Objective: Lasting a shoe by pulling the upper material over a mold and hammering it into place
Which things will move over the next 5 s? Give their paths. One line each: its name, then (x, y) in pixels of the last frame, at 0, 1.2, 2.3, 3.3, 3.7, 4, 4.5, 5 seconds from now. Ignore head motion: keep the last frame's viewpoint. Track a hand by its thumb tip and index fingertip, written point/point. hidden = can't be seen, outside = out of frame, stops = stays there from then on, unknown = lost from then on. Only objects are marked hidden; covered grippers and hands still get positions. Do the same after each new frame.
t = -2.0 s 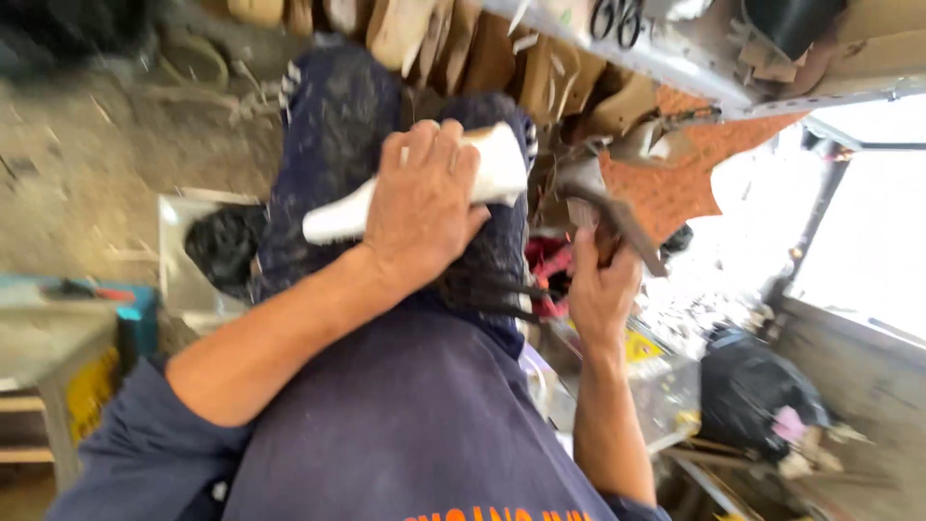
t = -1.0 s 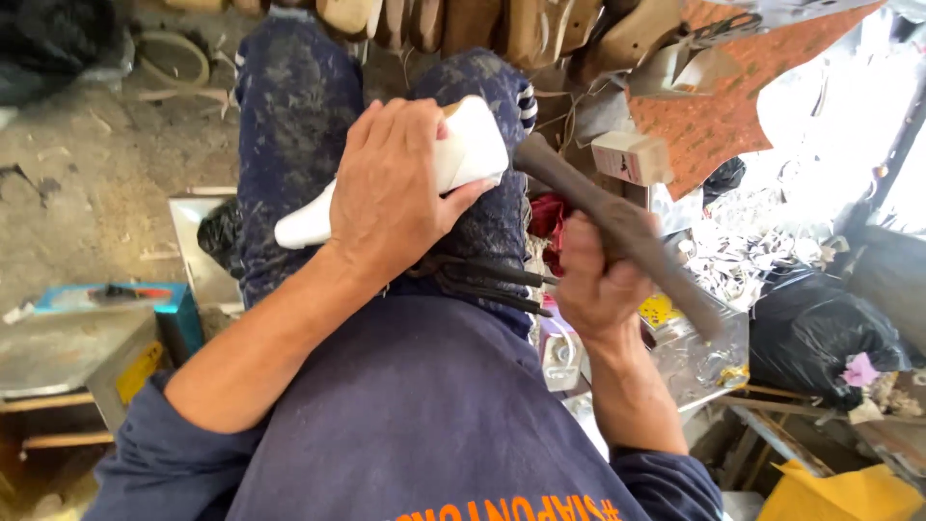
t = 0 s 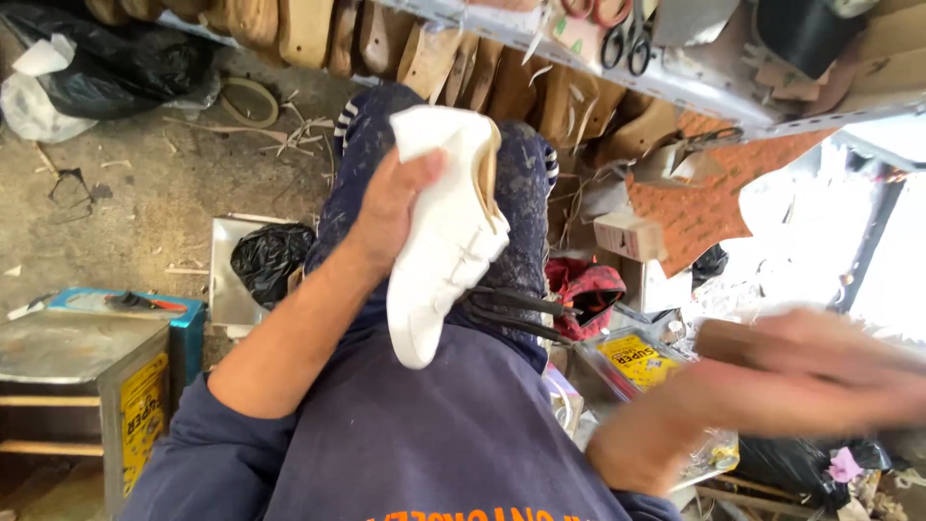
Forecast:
white shoe on a last: (441, 232) (470, 214) (478, 218) (474, 250) (467, 240) (469, 234) (469, 213) (464, 220)
cobbler's hammer with wooden handle: (796, 359) (664, 99) stops
left hand: (441, 177)/(458, 160) (474, 205)/(491, 141) (476, 213)/(495, 151) (482, 202)/(504, 164) (485, 191)/(482, 171) (474, 177)/(482, 144) (493, 198)/(479, 150) (458, 166)/(459, 160)
right hand: (818, 370)/(776, 360) (504, 188)/(511, 154) (522, 203)/(532, 156) (497, 208)/(517, 204) (496, 210)/(498, 205) (491, 206)/(491, 199) (488, 197)/(490, 193) (477, 195)/(479, 193)

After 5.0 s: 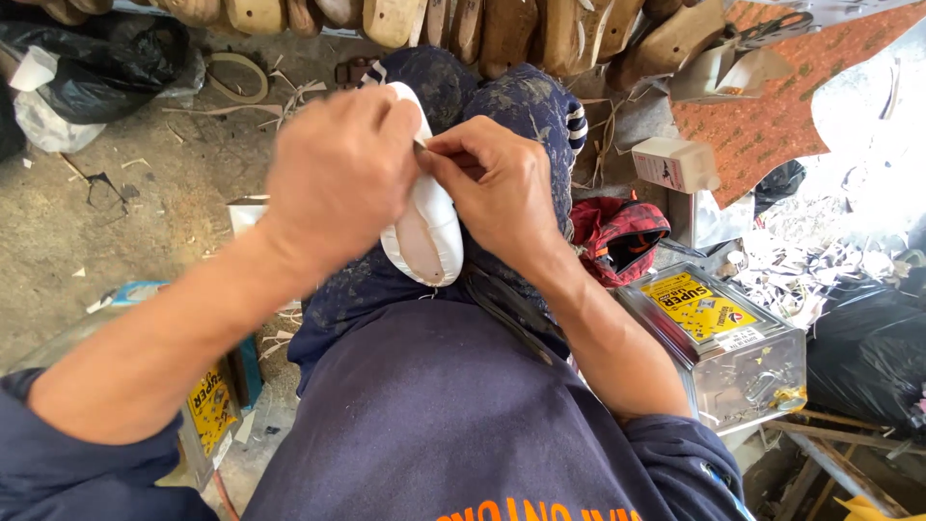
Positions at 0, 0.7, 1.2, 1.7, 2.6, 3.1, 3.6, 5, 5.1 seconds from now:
white shoe on a last: (420, 191) (412, 186) (418, 202) (383, 184) (349, 174) (366, 209) (359, 192) (354, 183) (355, 185)
black-handled metal pincers: (512, 314) (512, 314) (512, 314) (524, 294) (394, 273) (428, 323) (417, 271) (392, 270) (390, 272)
left hand: (402, 126)/(398, 118) (392, 129)/(377, 122) (420, 195)/(408, 104) (380, 198)/(348, 110) (246, 86)/(295, 59) (313, 168)/(364, 141) (299, 127)/(340, 110) (343, 232)/(314, 156) (342, 226)/(315, 156)
right hand: (430, 158)/(431, 156) (415, 155)/(418, 149) (461, 224)/(465, 189) (559, 331)/(547, 296) (398, 311)/(364, 271) (439, 351)/(395, 331) (424, 305)/(415, 272) (403, 283)/(397, 261) (404, 281)/(398, 260)

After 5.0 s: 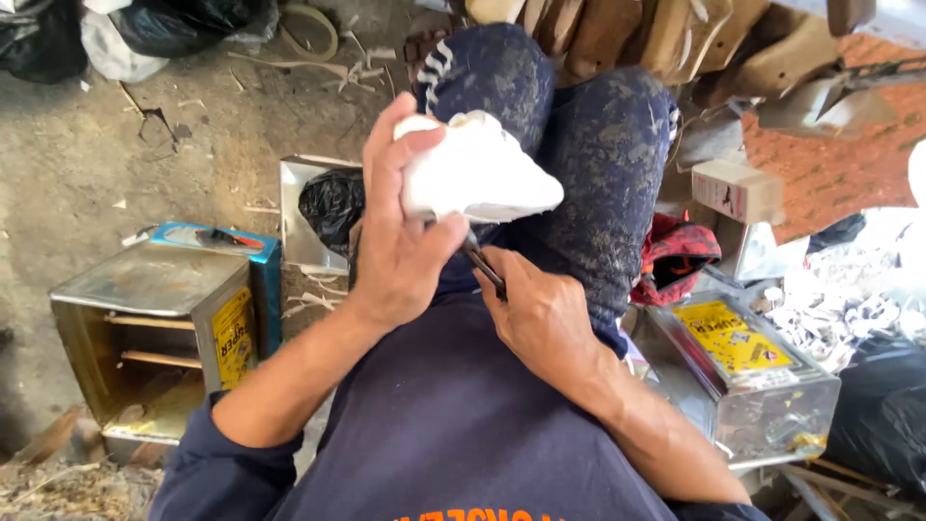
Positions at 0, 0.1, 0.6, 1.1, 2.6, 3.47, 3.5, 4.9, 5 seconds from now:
white shoe on a last: (475, 171) (477, 173) (496, 165) (508, 160) (555, 180) (566, 156) (568, 161) (548, 159) (545, 149)
cobbler's hammer with wooden handle: (849, 13) (849, 13) (849, 13) (849, 13) (849, 13) (581, 202) (597, 209) (578, 207) (620, 192)
black-handled metal pincers: (483, 263) (480, 264) (490, 262) (509, 230) (556, 288) stops
left hand: (451, 219)/(442, 136) (452, 212)/(445, 137) (458, 176)/(461, 111) (467, 173)/(468, 116) (502, 168)/(490, 125) (534, 181)/(508, 97) (533, 180)/(508, 97) (494, 202)/(457, 109) (496, 196)/(471, 107)
right hand: (485, 276)/(485, 254) (485, 275)/(485, 253) (490, 281)/(486, 253) (517, 253)/(513, 226) (718, 166)/(743, 142) (552, 193)/(575, 199) (569, 199)/(594, 197) (596, 217)/(596, 215) (603, 198)/(597, 178)

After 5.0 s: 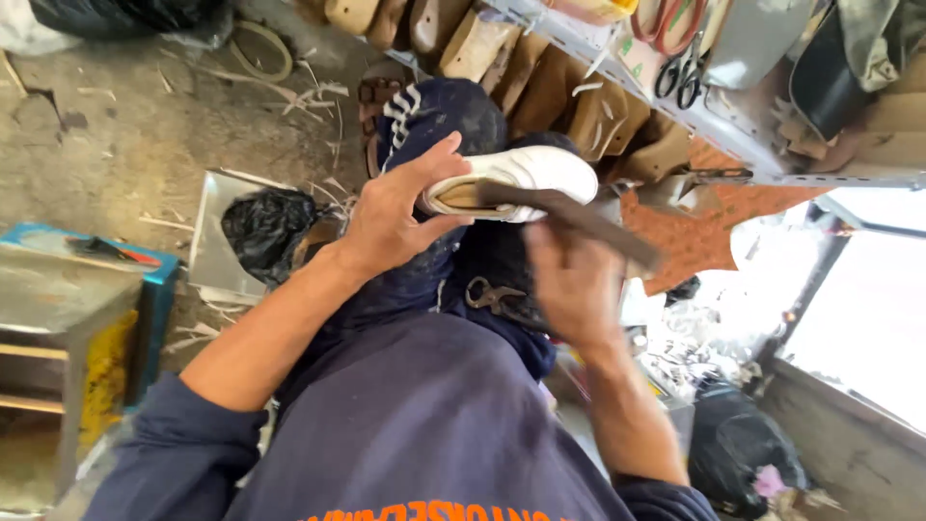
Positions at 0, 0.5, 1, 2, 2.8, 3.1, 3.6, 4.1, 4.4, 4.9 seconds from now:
white shoe on a last: (512, 182) (441, 176) (462, 173) (470, 173) (472, 170) (471, 172) (478, 159) (485, 162) (478, 165) (478, 174)
cobbler's hammer with wooden handle: (567, 220) (694, 23) (756, 87) stops
black-handled metal pincers: (503, 301) (503, 301) (503, 301) (477, 236) (483, 229) (489, 221) (568, 251) (488, 237) (491, 222) (501, 239)
left hand: (466, 219)/(457, 142) (431, 194)/(400, 87) (452, 199)/(439, 97) (452, 176)/(456, 123) (458, 181)/(464, 130) (456, 183)/(462, 132) (441, 142)/(447, 97) (462, 166)/(469, 115) (461, 175)/(469, 124) (461, 174)/(467, 124)
right hand: (548, 228)/(542, 213) (687, 60)/(703, 22) (580, 323)/(570, 331) (482, 262)/(466, 248) (503, 250)/(483, 228) (512, 240)/(495, 225) (612, 270)/(545, 261) (504, 266)/(487, 227) (519, 241)/(484, 219) (527, 262)/(498, 234)

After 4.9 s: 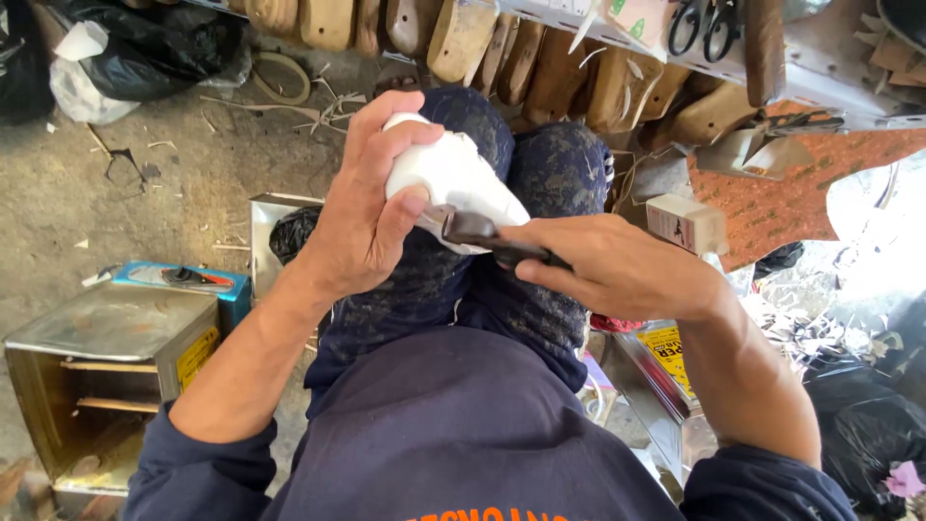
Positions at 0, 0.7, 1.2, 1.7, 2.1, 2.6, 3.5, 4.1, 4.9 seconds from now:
white shoe on a last: (451, 182) (462, 186) (464, 190) (469, 180) (455, 176) (468, 186) (485, 193) (480, 193) (470, 189)
black-handled metal pincers: (501, 243) (525, 249) (550, 226) (521, 256) (505, 250) (535, 242) (535, 266) (547, 258) (502, 293)
left hand: (428, 186)/(435, 127) (444, 197)/(453, 130) (461, 206)/(470, 141) (460, 199)/(469, 136) (441, 189)/(450, 125) (463, 220)/(480, 154) (486, 224)/(498, 159) (484, 226)/(492, 163) (454, 212)/(466, 139)
right hand: (527, 270)/(497, 239) (565, 265)/(529, 241) (596, 255)/(557, 213) (551, 296)/(543, 262) (523, 287)/(505, 245) (597, 269)/(559, 223) (561, 284)/(541, 226) (587, 253)/(575, 227) (512, 317)/(505, 286)

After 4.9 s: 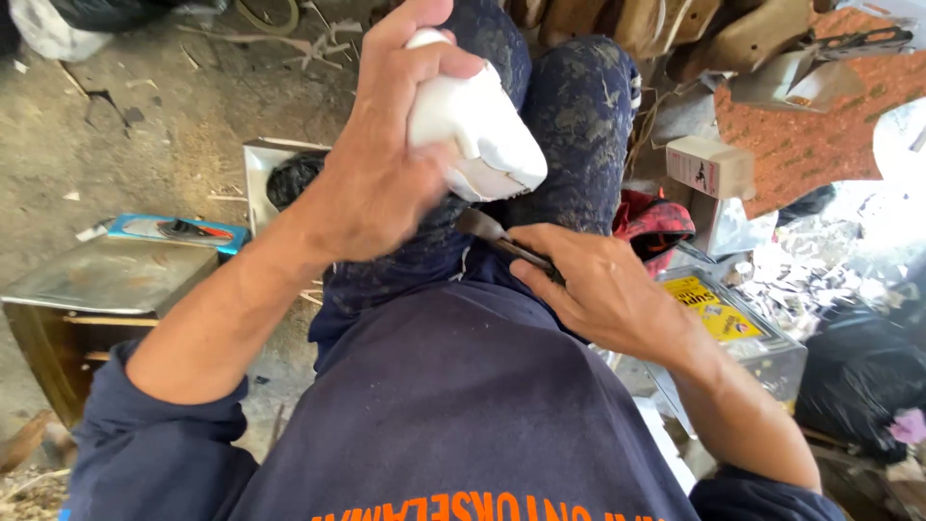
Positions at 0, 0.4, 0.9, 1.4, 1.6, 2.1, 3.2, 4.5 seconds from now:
white shoe on a last: (472, 124) (479, 124) (486, 133) (490, 151) (483, 152) (471, 135) (486, 137) (490, 137)
black-handled metal pincers: (509, 246) (520, 225) (571, 245) (536, 231) (525, 232) (504, 204) (512, 230) (507, 206)
left hand: (454, 153)/(466, 63) (456, 161)/(463, 49) (469, 70)/outside (476, 84)/outside (462, 74)/outside (441, 50)/outside (449, 154)/(464, 63) (457, 151)/(468, 79)
right hand: (521, 272)/(513, 239) (520, 259)/(491, 224) (544, 270)/(480, 255) (535, 285)/(534, 233) (526, 281)/(513, 252) (495, 239)/(501, 226) (494, 252)/(487, 224) (480, 233)/(474, 198)

